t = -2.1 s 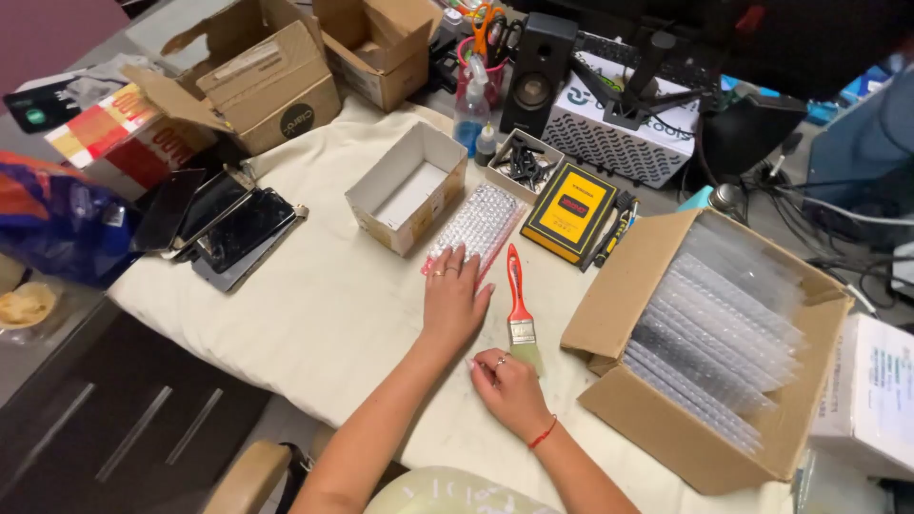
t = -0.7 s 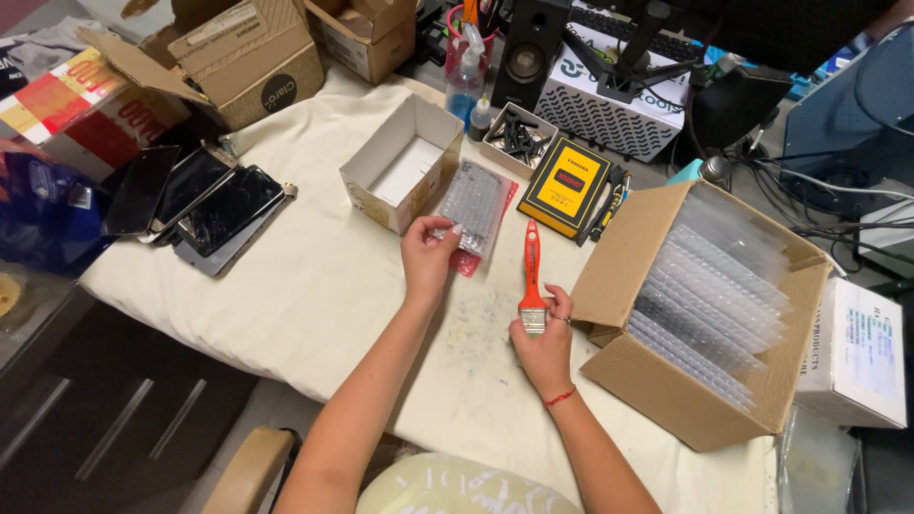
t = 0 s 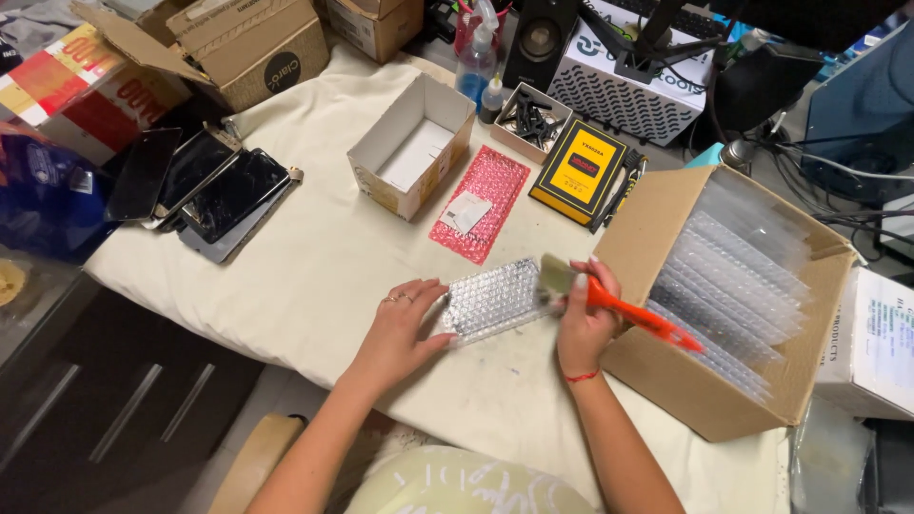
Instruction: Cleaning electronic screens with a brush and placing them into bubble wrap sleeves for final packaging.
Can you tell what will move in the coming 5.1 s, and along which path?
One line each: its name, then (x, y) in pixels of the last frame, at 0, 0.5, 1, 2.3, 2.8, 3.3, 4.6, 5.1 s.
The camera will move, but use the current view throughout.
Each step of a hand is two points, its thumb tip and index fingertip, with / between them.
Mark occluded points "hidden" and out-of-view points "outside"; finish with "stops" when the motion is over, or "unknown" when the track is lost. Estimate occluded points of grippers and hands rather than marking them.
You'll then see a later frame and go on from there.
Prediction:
orange-handled paintbrush: (614, 303) (566, 276) (572, 286) (562, 336) (571, 329) (564, 300) (506, 262) (485, 269)
screen in clear bubble wrap sleeve: (493, 300) (482, 307) (483, 309) (483, 301) (479, 303) (478, 293) (463, 297) (483, 290)
left hand: (450, 337)/(446, 288) (453, 342)/(450, 304) (458, 340)/(450, 304) (456, 337)/(444, 300) (437, 340)/(437, 295) (442, 336)/(435, 296) (445, 333)/(436, 295) (447, 331)/(415, 267)
right hand: (580, 277)/(590, 261) (526, 277)/(527, 271) (531, 276)/(526, 271) (530, 322)/(523, 311) (528, 305)/(526, 297) (517, 308)/(515, 298) (461, 276)/(466, 268) (439, 289)/(440, 282)

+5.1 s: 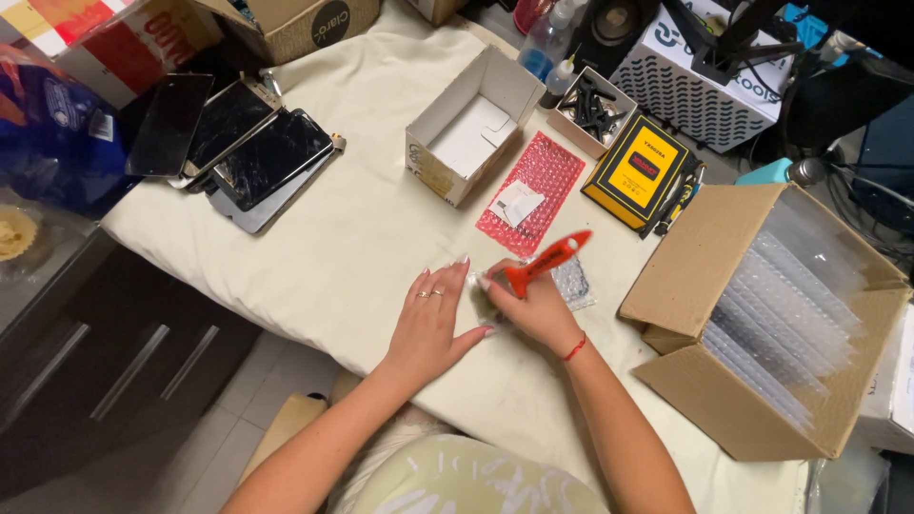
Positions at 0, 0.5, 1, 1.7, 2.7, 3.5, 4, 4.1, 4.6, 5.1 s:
orange-handled paintbrush: (534, 268) (538, 275) (552, 293) (595, 322) (540, 359) (548, 337) (590, 256) (547, 272) (607, 249) (616, 335)
screen in clear bubble wrap sleeve: (536, 293) (535, 298) (537, 298) (535, 291) (538, 291) (538, 287) (534, 291) (520, 294) (530, 294) (523, 318)
left hand: (491, 330)/(466, 260) (490, 335)/(465, 264) (490, 336)/(477, 278) (492, 337)/(482, 292) (482, 319)/(483, 293) (485, 329)/(482, 291) (489, 327)/(481, 291) (489, 328)/(482, 292) (488, 325)/(480, 293) (488, 326)/(476, 296)
right hand: (485, 285)/(485, 277) (484, 278)/(482, 272) (496, 304)/(495, 297) (536, 319)/(536, 309) (489, 340)/(487, 334) (492, 322)/(490, 310) (582, 247)/(582, 250) (538, 262)/(540, 257) (575, 241)/(575, 240) (586, 303)/(585, 297)

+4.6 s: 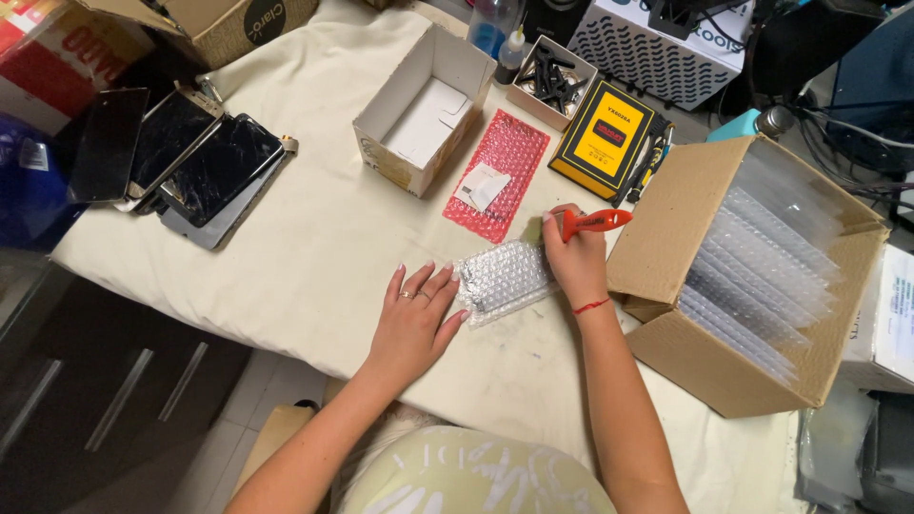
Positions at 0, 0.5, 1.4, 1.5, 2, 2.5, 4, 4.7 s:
orange-handled paintbrush: (581, 223) (596, 309) (666, 380) (681, 383) (652, 330) (603, 271) (564, 269) (513, 278)
screen in clear bubble wrap sleeve: (507, 277) (502, 302) (506, 311) (510, 312) (503, 297) (503, 296) (491, 296) (501, 301)
left hand: (467, 314)/(457, 282) (468, 314)/(453, 285) (476, 322)/(461, 277) (477, 322)/(461, 282) (477, 342)/(464, 311) (468, 329)/(458, 278) (469, 330)/(456, 283) (466, 333)/(446, 261)
right hand: (548, 218)/(549, 216) (564, 280)/(562, 274) (600, 340)/(595, 344) (614, 337)/(609, 335) (577, 315)/(581, 299) (553, 262)/(553, 255) (513, 283)/(510, 275) (459, 274)/(455, 265)

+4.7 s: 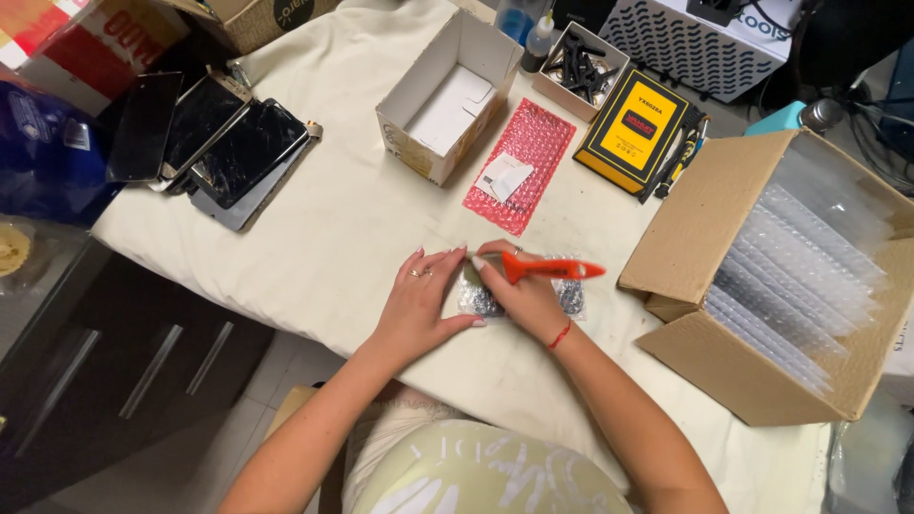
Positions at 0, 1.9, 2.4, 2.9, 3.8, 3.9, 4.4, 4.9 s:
orange-handled paintbrush: (531, 268) (606, 280) (606, 280) (598, 280) (608, 249) (605, 253) (610, 278) (631, 301)
screen in clear bubble wrap sleeve: (518, 291) (535, 282) (531, 285) (528, 304) (531, 302) stops
left hand: (482, 321)/(464, 248) (491, 319)/(486, 259) (508, 320)/(486, 256) (503, 343)/(484, 311) (498, 398)/(511, 350) stops

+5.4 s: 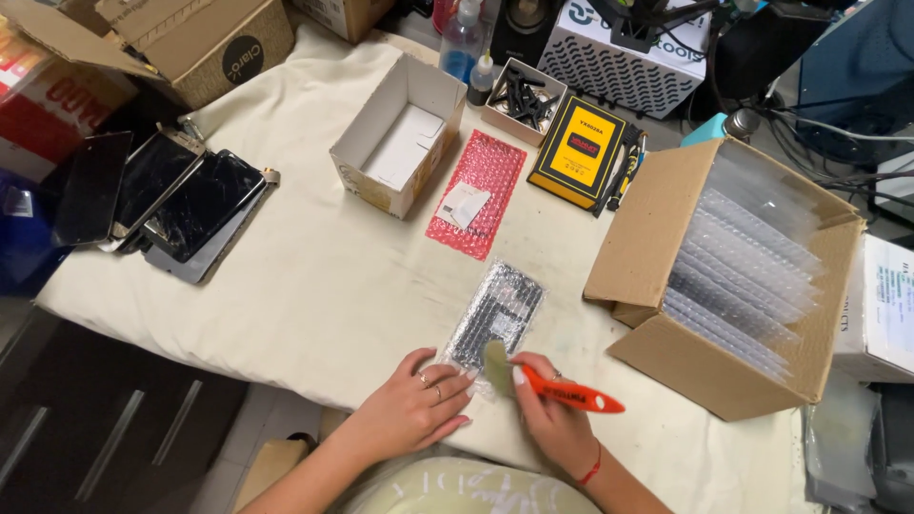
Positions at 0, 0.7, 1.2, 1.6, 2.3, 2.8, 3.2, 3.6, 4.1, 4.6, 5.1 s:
orange-handled paintbrush: (550, 387) (512, 370) (518, 329) (498, 345) (661, 308) (573, 321) (527, 290) (572, 287) (589, 304) (596, 297) (576, 382)
screen in clear bubble wrap sleeve: (494, 323) (498, 320) (482, 301) (481, 298) (494, 296) (484, 324) (477, 330) (486, 323) (490, 324) (490, 324) (500, 326)
left hand: (469, 417)/(469, 392) (470, 418)/(451, 410) (446, 371)/(434, 345) (434, 354)/(428, 344) (456, 316)/(448, 287) (449, 360)/(446, 333) (449, 354)/(439, 297) (447, 350)/(444, 309) (447, 351)/(442, 311) (447, 351)/(441, 311) (488, 340)/(486, 286)
right hand: (523, 374)/(513, 363) (485, 367)/(473, 359) (486, 322)/(479, 304) (468, 341)/(458, 324) (620, 283)/(616, 267) (517, 324)/(522, 297) (489, 297)/(484, 285) (530, 299)/(523, 285) (555, 304)/(549, 293) (569, 296)/(563, 288) (557, 381)/(586, 387)

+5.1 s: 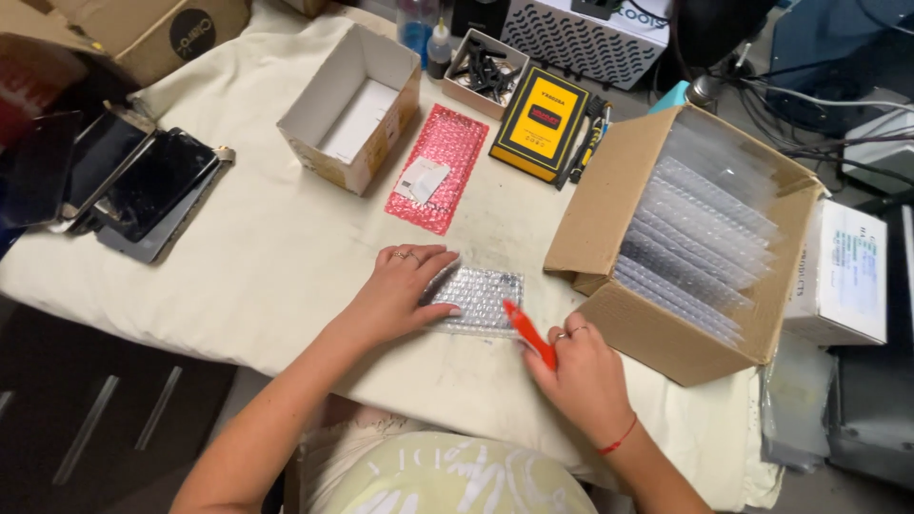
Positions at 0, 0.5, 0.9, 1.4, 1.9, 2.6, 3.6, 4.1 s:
orange-handled paintbrush: (544, 351) (536, 360) (549, 366) (549, 366) (549, 366) (549, 366) (533, 366) (532, 372)
screen in clear bubble wrap sleeve: (468, 298) (472, 286) (565, 220) (769, 269) (729, 316) (673, 304) hidden hidden
left hand: (457, 312)/(454, 259) (465, 295)/(450, 271) (541, 237)/(532, 228) (726, 271)/(721, 252) (689, 297)/(705, 284) (637, 272)/(669, 266) (441, 213)/(422, 188) (440, 202)/(425, 202)
right hand: (526, 351)/(556, 356) (557, 372)/(581, 348) (670, 352)/(696, 336) (678, 358)/(701, 342) (682, 370)/(717, 310) (671, 323)/(699, 299) (543, 383)/(548, 346) (538, 386)/(548, 382)

